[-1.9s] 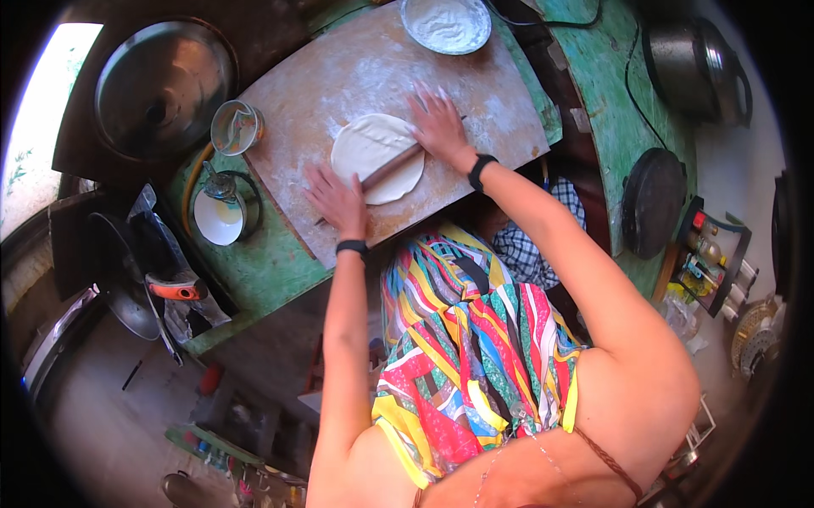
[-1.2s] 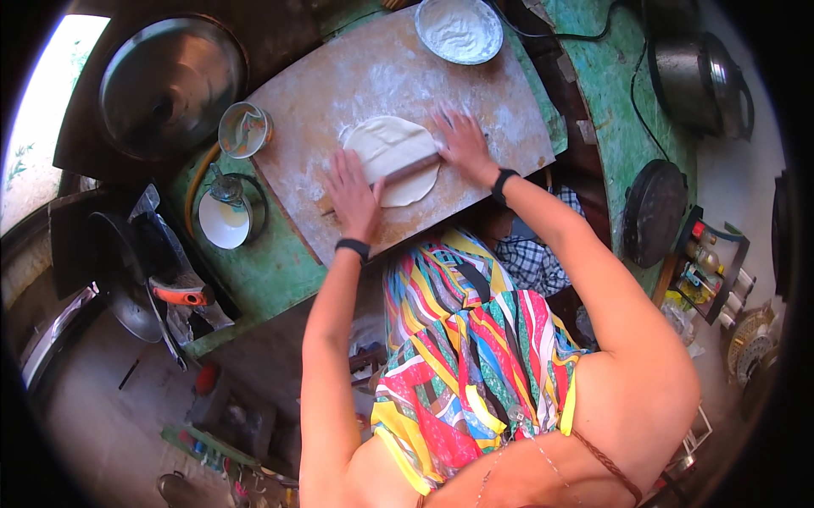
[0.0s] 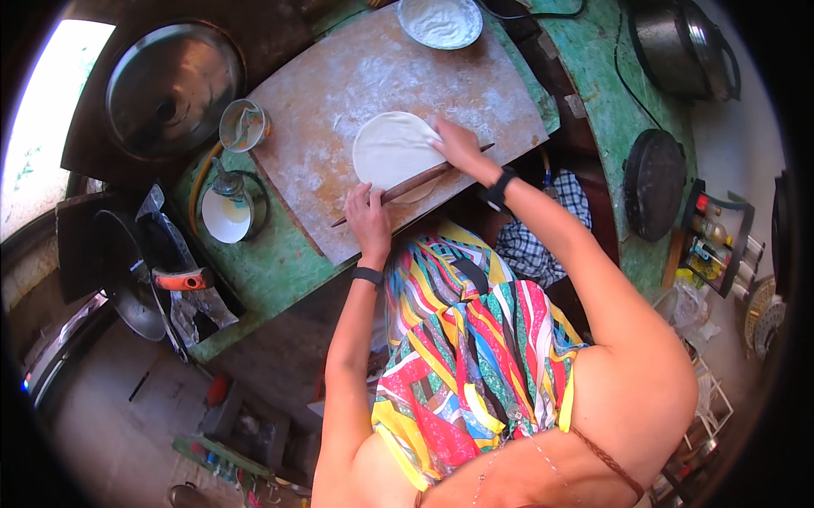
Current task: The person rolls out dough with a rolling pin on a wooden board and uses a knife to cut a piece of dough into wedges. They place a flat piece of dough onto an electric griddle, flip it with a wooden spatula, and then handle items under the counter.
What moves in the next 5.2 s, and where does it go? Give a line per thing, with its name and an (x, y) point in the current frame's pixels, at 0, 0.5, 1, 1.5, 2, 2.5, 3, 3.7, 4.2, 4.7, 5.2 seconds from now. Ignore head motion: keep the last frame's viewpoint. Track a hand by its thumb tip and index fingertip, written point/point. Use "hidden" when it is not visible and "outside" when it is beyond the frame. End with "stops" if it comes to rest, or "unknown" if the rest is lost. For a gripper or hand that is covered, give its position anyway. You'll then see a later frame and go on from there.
wooden rolling pin: (413, 183) (424, 155) (466, 149) (475, 184) (485, 232) (421, 205) (409, 179) (421, 192) (375, 150) (423, 200) (392, 165)
round sheet of raw white dough: (397, 155) (411, 156) (448, 182) (457, 198) (474, 186) (393, 180) (392, 178) (390, 176) (378, 167) (390, 177) (380, 171)
left hand: (378, 204)/(379, 190) (392, 152)/(362, 125) (426, 134)/(392, 109) (444, 207)/(434, 190) (445, 233)/(442, 229) (388, 223)/(389, 220) (376, 187)/(343, 168) (396, 217)/(362, 194) (328, 150)/(291, 144) (408, 232)/(374, 207) (365, 189)/(334, 169)
right hand: (425, 133)/(427, 121) (461, 139)/(469, 110) (503, 121)/(510, 96) (513, 166)/(513, 137) (503, 158)/(503, 162) (470, 170)/(477, 165) (443, 158)/(449, 128) (457, 184)/(453, 150) (390, 105)/(388, 73) (461, 195)/(451, 163) (383, 135)/(371, 109)

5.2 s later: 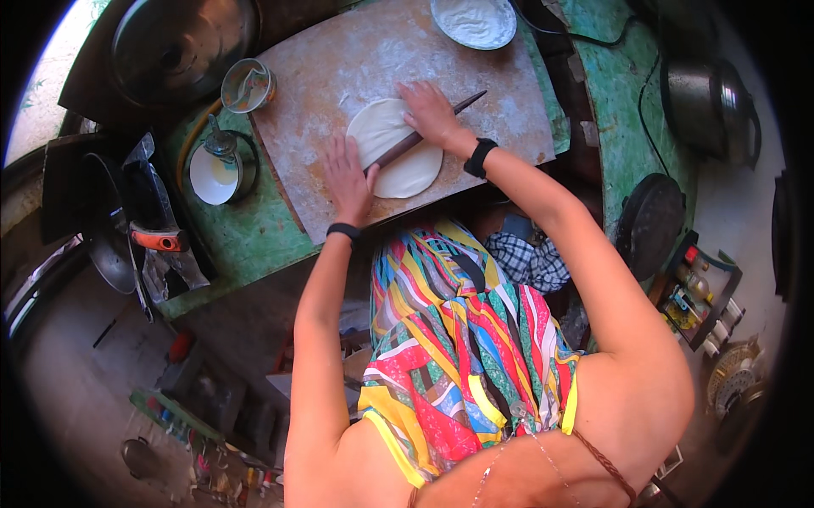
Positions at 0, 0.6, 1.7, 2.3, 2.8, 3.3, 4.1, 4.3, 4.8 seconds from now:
wooden rolling pin: (407, 144) (436, 173) (427, 134) (449, 170) (446, 142) (448, 178) (423, 197) (417, 167) (400, 120)
round sheet of raw white dough: (394, 147) (421, 142) (420, 134) (422, 139) (428, 133) (428, 131) (399, 142) (400, 144) (393, 134)
left hand: (375, 163)/(348, 137) (395, 195)/(396, 179) (387, 128)/(361, 98) (417, 189)/(402, 150) (412, 140)/(394, 105) (404, 187)/(414, 174) (377, 213)/(385, 198) (378, 188)/(372, 163) (354, 116)/(325, 93)
right hand: (404, 113)/(397, 85) (478, 151)/(483, 139) (467, 108)/(482, 78) (487, 176)/(495, 142) (487, 134)/(501, 104) (466, 133)/(477, 121) (446, 166)/(443, 153) (465, 151)/(471, 123) (440, 79)/(451, 52)

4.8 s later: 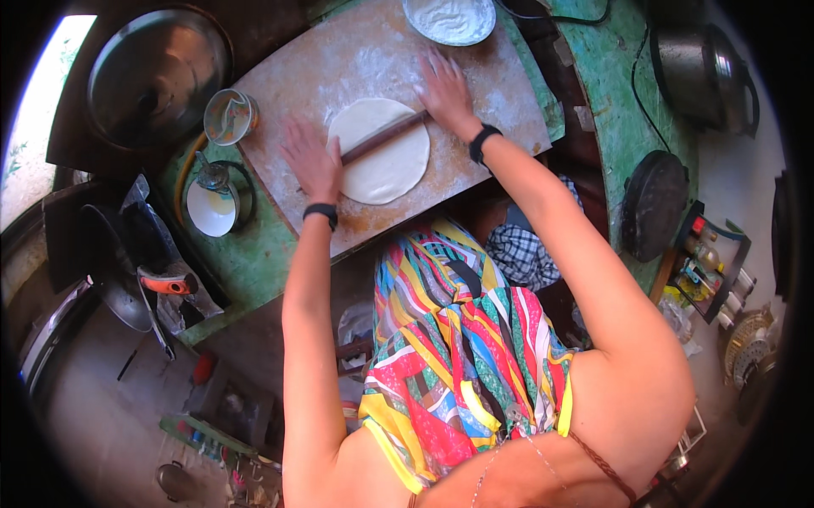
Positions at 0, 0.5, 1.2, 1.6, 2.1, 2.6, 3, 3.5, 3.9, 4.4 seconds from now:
wooden rolling pin: (383, 136) (402, 152) (419, 183) (429, 169) (415, 129) (407, 123) (426, 178) (433, 208) (416, 203) (398, 144)
round sheet of raw white dough: (378, 151) (386, 153) (395, 151) (414, 158) (403, 153) (399, 154) (408, 158) (413, 153) (379, 159) (377, 164)
left hand: (335, 138)/(303, 119) (373, 160)/(340, 134) (384, 202)/(382, 189) (401, 174)/(386, 145) (364, 104)/(335, 78) (353, 99)/(323, 76) (392, 200)/(383, 171) (389, 225)/(393, 214) (375, 219)/(379, 208) (362, 141)/(329, 116)
right hand: (418, 87)/(426, 56) (446, 128)/(451, 95) (427, 133)/(430, 120) (470, 160)/(482, 131) (456, 95)/(472, 64) (447, 80)/(460, 54) (460, 157)/(468, 125) (452, 167)/(453, 173) (431, 190)/(436, 187) (431, 110)/(442, 78)

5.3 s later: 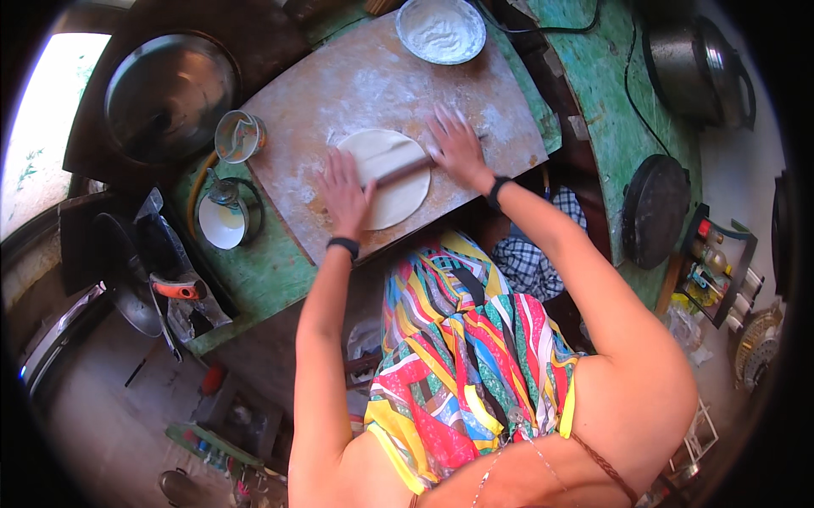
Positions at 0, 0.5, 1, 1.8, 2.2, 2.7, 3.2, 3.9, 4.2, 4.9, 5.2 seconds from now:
wooden rolling pin: (401, 171) (425, 210) (413, 177) (402, 154) (363, 137) (428, 193) (463, 125) (413, 126) (418, 201) (435, 288) (420, 262)
round sheet of raw white dough: (380, 178) (387, 172) (405, 183) (404, 180) (393, 182) (397, 181) (402, 175) (392, 177) (428, 192) (428, 192) (449, 204)
left hand: (373, 178)/(346, 151) (392, 221)/(391, 206) (390, 179)/(367, 152) (369, 164)/(335, 145) (322, 132)/(289, 124) (399, 178)/(381, 142) (416, 73)/(389, 49) (375, 103)/(350, 76) (373, 193)/(364, 182) (402, 269)/(399, 262) (413, 255)/(388, 244)
right hand: (430, 147)/(430, 113) (410, 152)/(405, 144) (452, 172)/(457, 142) (435, 152)/(428, 117) (396, 109)/(389, 79) (470, 209)/(477, 188) (481, 157)/(487, 136) (449, 134)/(454, 110) (464, 177)/(461, 163) (486, 220)/(471, 200) (462, 197)/(447, 166)

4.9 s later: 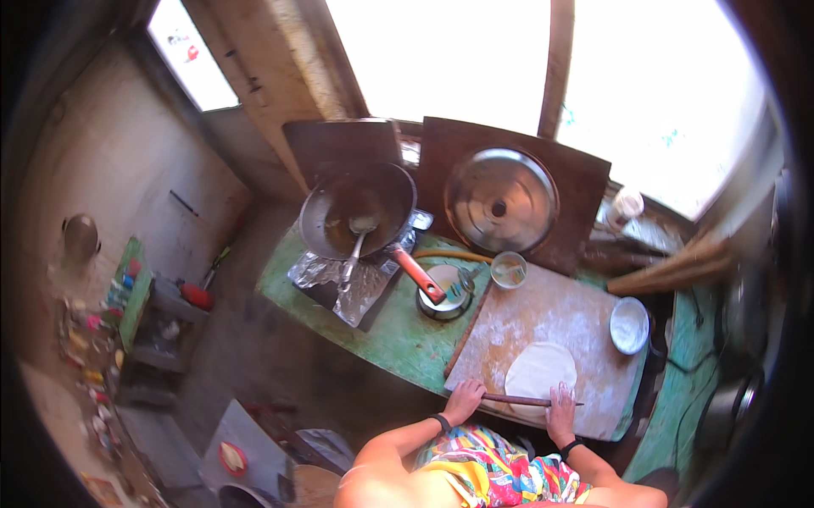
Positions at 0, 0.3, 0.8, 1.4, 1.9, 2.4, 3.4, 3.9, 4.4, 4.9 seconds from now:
wooden rolling pin: (516, 400) (516, 384) (514, 354) (509, 299) (539, 312) stops
round sheet of raw white dough: (541, 378) (545, 376) (548, 376) (547, 330) stops
left hand: (480, 392)/(484, 387) (492, 392)/(490, 371) (491, 367)/(490, 352) (467, 329)/(467, 315) (478, 344)/(484, 331) (537, 384)/(543, 384) (554, 426)/(556, 427) (550, 437)/(554, 437) (547, 443)/(551, 443) (561, 436)/(563, 437)
right hand: (548, 407)/(554, 386) (548, 383)/(559, 357) (542, 322)/(557, 304) (553, 385)/(576, 376) (517, 447)/(534, 444) (512, 500)/(523, 507) outside outside outside unknown

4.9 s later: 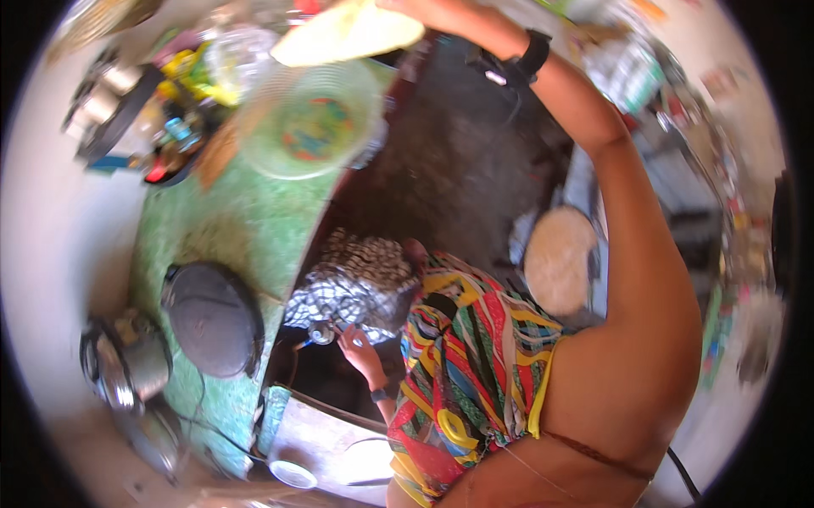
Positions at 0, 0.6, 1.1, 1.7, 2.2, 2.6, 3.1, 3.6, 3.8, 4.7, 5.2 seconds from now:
golden cooked flatbread: (347, 34) (584, 227) (550, 243) stops
steel cleaver: hidden (571, 251) (571, 251) (571, 251) (573, 245) (568, 247) (561, 224) (558, 223) (560, 223) (557, 215) (551, 235)
left hand: (357, 331)/(353, 327) (373, 301)/(373, 290) (438, 300)/(439, 289) (495, 240)/(492, 232) (509, 222)/(504, 217) (526, 219)/(528, 212) (535, 220)/(539, 212) (536, 223)/(536, 216) (536, 221)/(536, 216) (533, 220)/(534, 214) (527, 216)/(526, 209)
right hand: outside (598, 218)/(596, 211) (544, 255)/(544, 250) (557, 272)/(566, 265) (562, 269)/(574, 256) (557, 265)/(553, 263) (551, 240)/(545, 242) (547, 240)/(543, 241) (549, 238)/(545, 239) (546, 230)/(542, 231) (543, 252)/(533, 253)

